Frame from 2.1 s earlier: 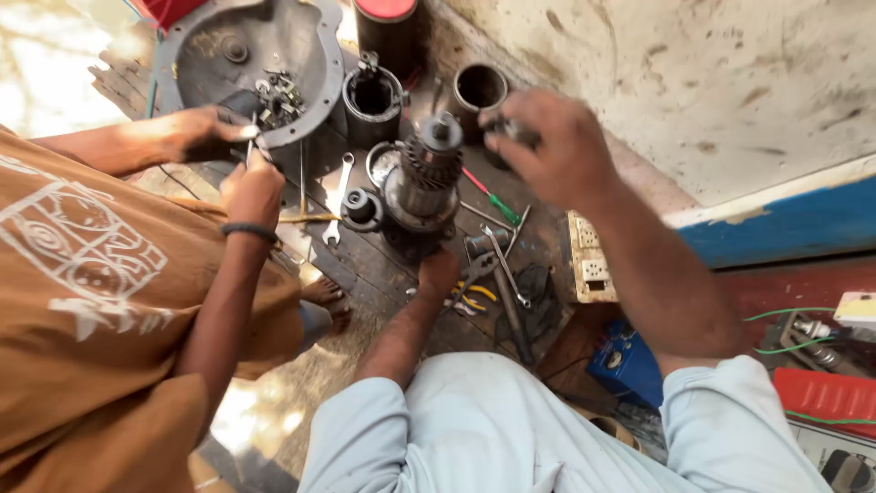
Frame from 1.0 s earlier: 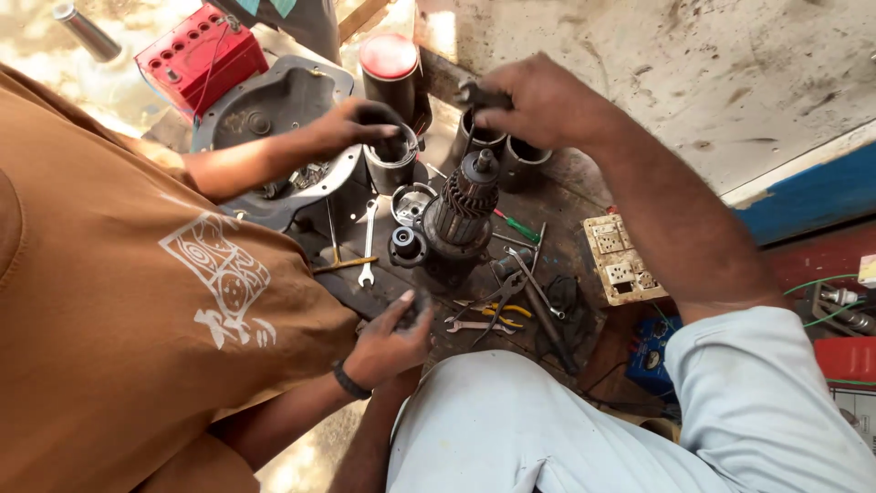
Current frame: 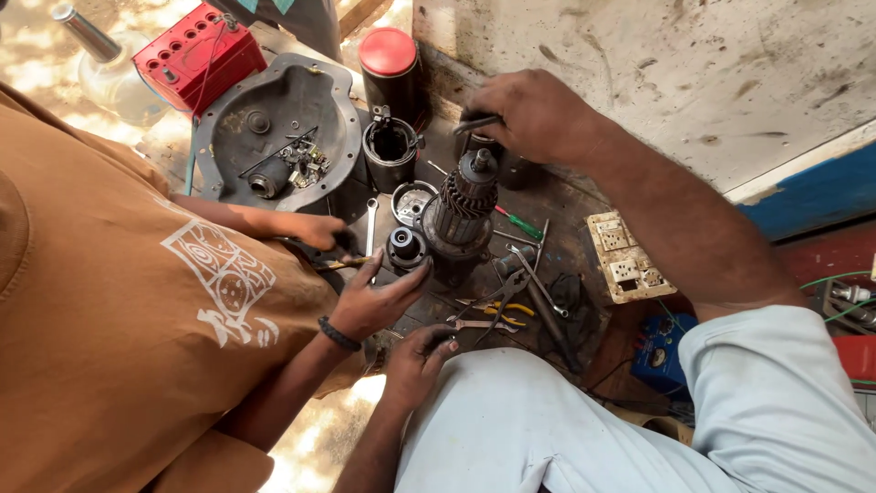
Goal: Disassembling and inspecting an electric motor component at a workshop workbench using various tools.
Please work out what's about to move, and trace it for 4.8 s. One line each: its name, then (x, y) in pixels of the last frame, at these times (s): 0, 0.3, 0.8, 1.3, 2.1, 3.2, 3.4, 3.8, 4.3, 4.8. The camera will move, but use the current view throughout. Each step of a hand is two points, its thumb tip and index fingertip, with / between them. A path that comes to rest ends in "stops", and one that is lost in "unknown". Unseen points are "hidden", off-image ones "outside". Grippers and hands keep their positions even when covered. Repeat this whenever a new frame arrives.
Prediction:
open-end steel wrench: (479, 123) (477, 126) (462, 126) (462, 135) (477, 121) (478, 115) (531, 107) (492, 133) (473, 140) (456, 131)
small metal nut: (452, 340) (453, 335) (457, 338) (461, 343) (456, 344) (468, 170) (471, 126) hidden hidden hidden
left hand: (454, 343)/(451, 330) (454, 340)/(454, 333) (458, 343)/(456, 336) (462, 346)/(461, 341) (375, 269)/(410, 266) (462, 146)/(452, 125) (469, 132)/(462, 116) (462, 142)/(463, 132) (464, 152)/(462, 134) (471, 152)/(465, 135)
right hand: (474, 133)/(466, 104) (470, 136)/(473, 112) (476, 130)/(483, 113) (460, 136)/(475, 119) (466, 146)/(472, 125) (457, 150)/(466, 129) (492, 135)/(487, 116) (476, 144)/(468, 128) (474, 144)/(468, 122) (452, 133)/(481, 124)

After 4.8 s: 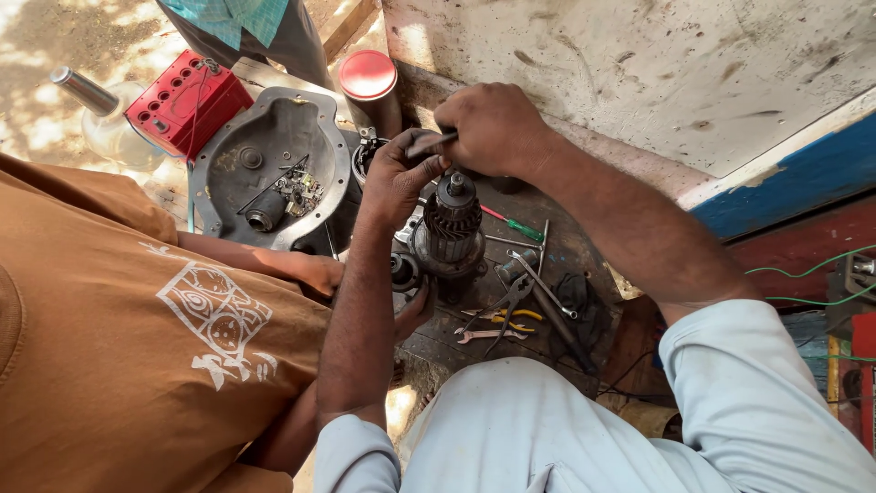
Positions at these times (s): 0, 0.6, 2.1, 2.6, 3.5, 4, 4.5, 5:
open-end steel wrench: (434, 142) (446, 145) (439, 147) (488, 130) (458, 117) (468, 143) (475, 132) (483, 122)
right hand: (430, 144)/(458, 132) (448, 150)/(453, 131) (456, 152)/(448, 123) (490, 148)/(485, 129) (461, 135)/(445, 117) (490, 154)/(467, 131) (382, 187)/(368, 159) (502, 90)/(509, 87)

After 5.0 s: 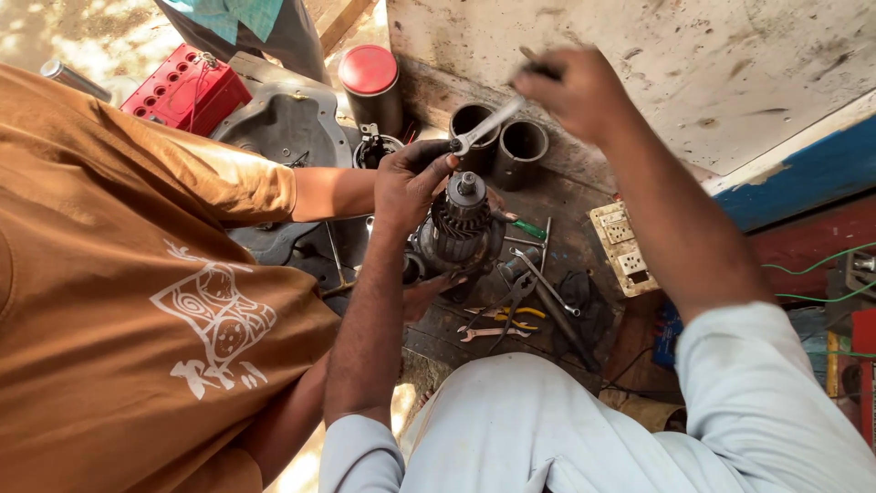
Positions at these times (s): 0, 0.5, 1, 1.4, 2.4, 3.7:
open-end steel wrench: (493, 120) (501, 169) (449, 197) (420, 195) (392, 167) (375, 147)
left hand: (454, 158)/(455, 149) (454, 158)/(456, 147) (449, 159)/(453, 148) (422, 188)/(428, 159) (399, 163)/(412, 144) (383, 139)/(394, 125)
right hand: (513, 89)/(519, 86) (525, 202)/(522, 173) (439, 251)/(432, 224) (401, 240)/(388, 212) (521, 327)/(514, 294) (537, 267)/(539, 262)

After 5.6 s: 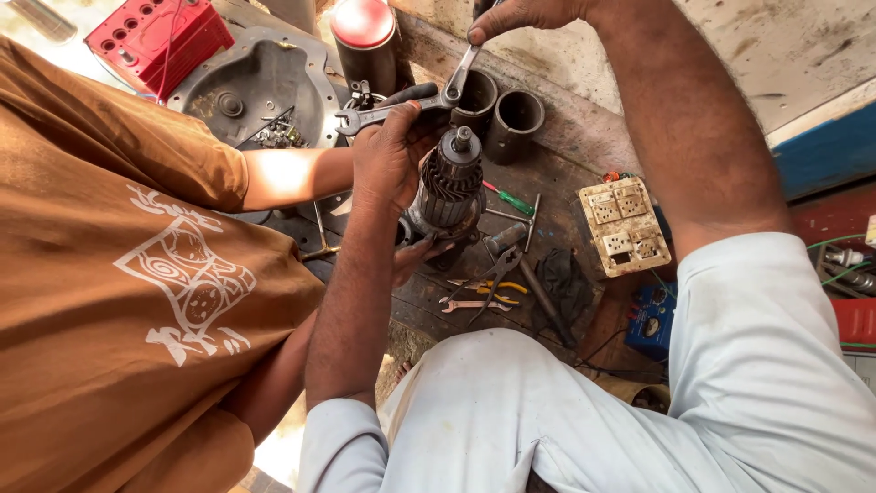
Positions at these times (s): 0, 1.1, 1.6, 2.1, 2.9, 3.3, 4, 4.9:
open-end steel wrench: (396, 110) hidden (396, 109) (401, 98) (399, 106) (396, 107) (430, 86) (435, 71)
long offset ring spanner: (468, 58) hidden hidden (503, 14) (535, 46) (525, 48) (516, 42) (521, 34)
small metal nut: (452, 93) hidden hidden (457, 78) (447, 87) (442, 87) (453, 70) (457, 56)
left hand: (411, 103)/(428, 91) (427, 111)/(437, 108) (411, 101)/(427, 110) (413, 91)/(427, 96) (359, 110)/(371, 99) (376, 121)/(363, 113) (431, 95)/(407, 102) (440, 76)/(413, 87)
right hand: (470, 41)/(480, 22) (289, 110)/(259, 98) unknown

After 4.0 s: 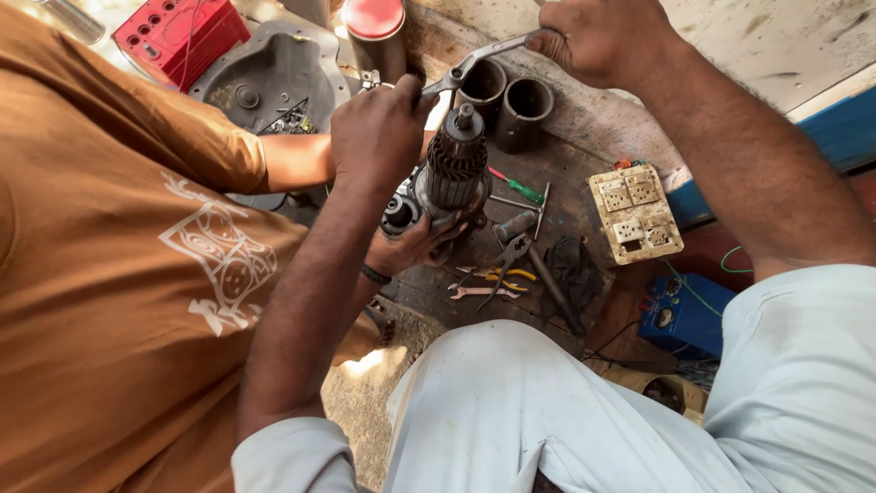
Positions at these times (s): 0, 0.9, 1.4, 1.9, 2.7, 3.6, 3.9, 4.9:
open-end steel wrench: (435, 88) (440, 72) (440, 72) (441, 72) (399, 113) (366, 200) (453, 224) (498, 106)
long offset ring spanner: (523, 41) (529, 33) (529, 35) (551, 45) (563, 44) (507, 203) (509, 203) (519, 206)
small metal nut: (456, 73) (456, 54) (456, 54) (455, 56) hidden hidden hidden (446, 84)
left hand: (435, 96)/(412, 103) (445, 77)/(418, 88) (443, 76)/(419, 83) (444, 76)/(419, 82) (404, 124)/(389, 118) (379, 216)/(381, 211) (471, 244)/(476, 223) (476, 144)/(435, 79)
right hand: (527, 50)/(563, 40) (522, 47)/(555, 40) (520, 48)/(547, 31) (520, 55)/(564, 51) (529, 59)/(571, 59) (516, 210)/(521, 206) (501, 232)/(493, 215) (495, 120)/(496, 94)

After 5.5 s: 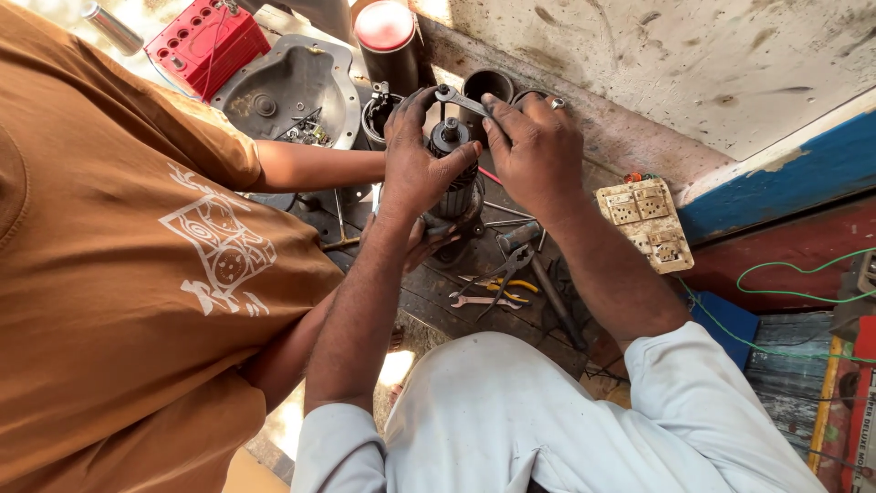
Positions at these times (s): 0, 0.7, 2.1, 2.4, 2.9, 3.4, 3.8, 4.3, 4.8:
open-end steel wrench: (486, 111) (488, 111) (473, 76) (441, 65) (429, 102) (489, 69) (496, 77) (506, 88) hidden
small metal nut: (443, 90) (443, 91) (455, 110) (449, 100) (448, 85) hidden hidden hidden hidden
left hand: (476, 150)/(431, 89) (483, 146)/(432, 88) (490, 153)/(434, 104) (486, 135)/(433, 92) (465, 130)/(445, 99) (447, 113)/(444, 103) (459, 135)/(458, 118) (469, 137)/(461, 125) (429, 110)/(429, 111)
right hand: (486, 124)/(490, 100) (479, 118)/(497, 103) (455, 13)/(484, 35) (376, 11)/(386, 29) (382, 187)/(352, 175) outside (340, 92)/(346, 60) (546, 37)/(529, 33) (387, 187)/(397, 160)

